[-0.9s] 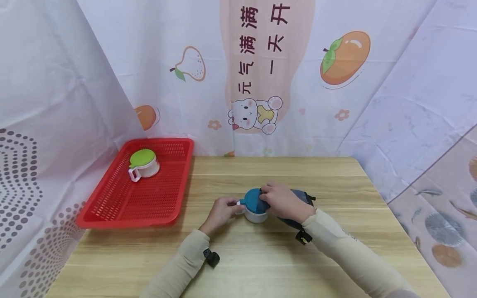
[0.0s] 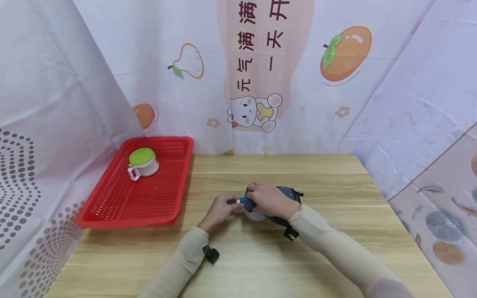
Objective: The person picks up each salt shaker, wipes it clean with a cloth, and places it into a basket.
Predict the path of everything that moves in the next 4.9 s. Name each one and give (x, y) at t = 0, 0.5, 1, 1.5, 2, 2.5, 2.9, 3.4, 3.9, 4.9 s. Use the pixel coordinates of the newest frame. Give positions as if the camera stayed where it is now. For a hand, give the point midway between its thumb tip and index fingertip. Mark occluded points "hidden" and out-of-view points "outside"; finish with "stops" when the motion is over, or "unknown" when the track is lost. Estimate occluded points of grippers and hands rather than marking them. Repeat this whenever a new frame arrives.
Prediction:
dark gray cloth: (283, 200) (278, 198) (275, 195) (279, 193) (282, 200) (287, 206) (286, 205) (279, 199) (280, 196) (289, 218)
right hand: (248, 207) (244, 202) (243, 197) (247, 191) (257, 189) (264, 194) (263, 191) (254, 190) (248, 202) (264, 204)

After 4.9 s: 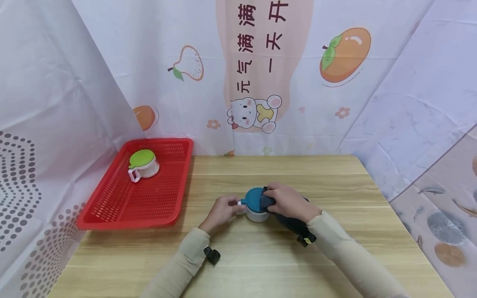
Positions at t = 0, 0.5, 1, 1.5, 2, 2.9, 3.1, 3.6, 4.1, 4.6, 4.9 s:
dark gray cloth: (289, 219) (293, 219) (297, 219) (296, 223) (297, 221) (299, 219) (298, 219) (301, 221) stops
right hand: (264, 205) (269, 202) (276, 199) (276, 205) (277, 202) (284, 198) (285, 196) (287, 201) stops

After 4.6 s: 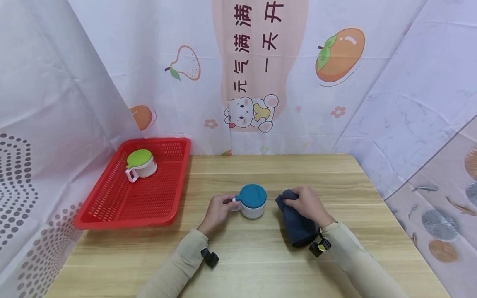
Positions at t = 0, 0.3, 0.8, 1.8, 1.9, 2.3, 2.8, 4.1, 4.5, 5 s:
white salt shaker with blue lid: (252, 201) (252, 200) (250, 198) (241, 188) (239, 185) (234, 178) (226, 170) (199, 149) (184, 143) (172, 142)
dark gray cloth: (298, 222) (299, 222) (300, 222) (301, 223) (302, 223) (304, 221) (308, 219) (322, 222) (329, 224) (327, 226)
left hand: (238, 203) (238, 202) (235, 199) (225, 188) (223, 186) (216, 178) (209, 171) (179, 151) (165, 145) (152, 144)
right hand: (284, 203) (284, 202) (285, 203) (285, 203) (287, 203) (289, 201) (292, 200) (306, 200) (312, 201) (312, 208)

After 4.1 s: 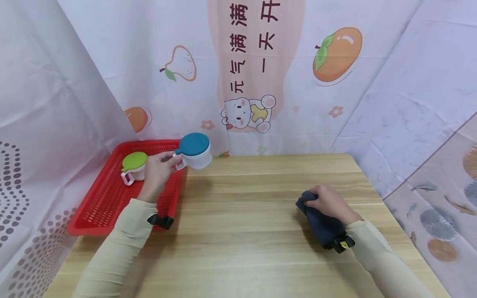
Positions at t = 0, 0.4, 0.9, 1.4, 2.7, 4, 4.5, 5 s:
white salt shaker with blue lid: (195, 151) (180, 145) (168, 145) (161, 145) (158, 149) (163, 157) (165, 160) (165, 162)
left hand: (175, 153) (161, 148) (148, 147) (141, 148) (139, 152) (147, 161) (149, 165) (149, 166)
right hand: (305, 201) (310, 202) (311, 209) (309, 211) (311, 210) (315, 215) stops

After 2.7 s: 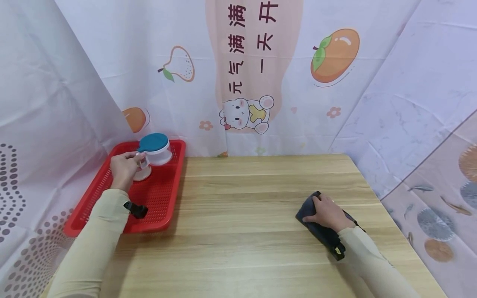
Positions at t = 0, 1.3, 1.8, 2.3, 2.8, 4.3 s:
white salt shaker with blue lid: (156, 149) (161, 157) (163, 161) (163, 163) stops
left hand: (137, 152) (145, 162) (147, 165) stops

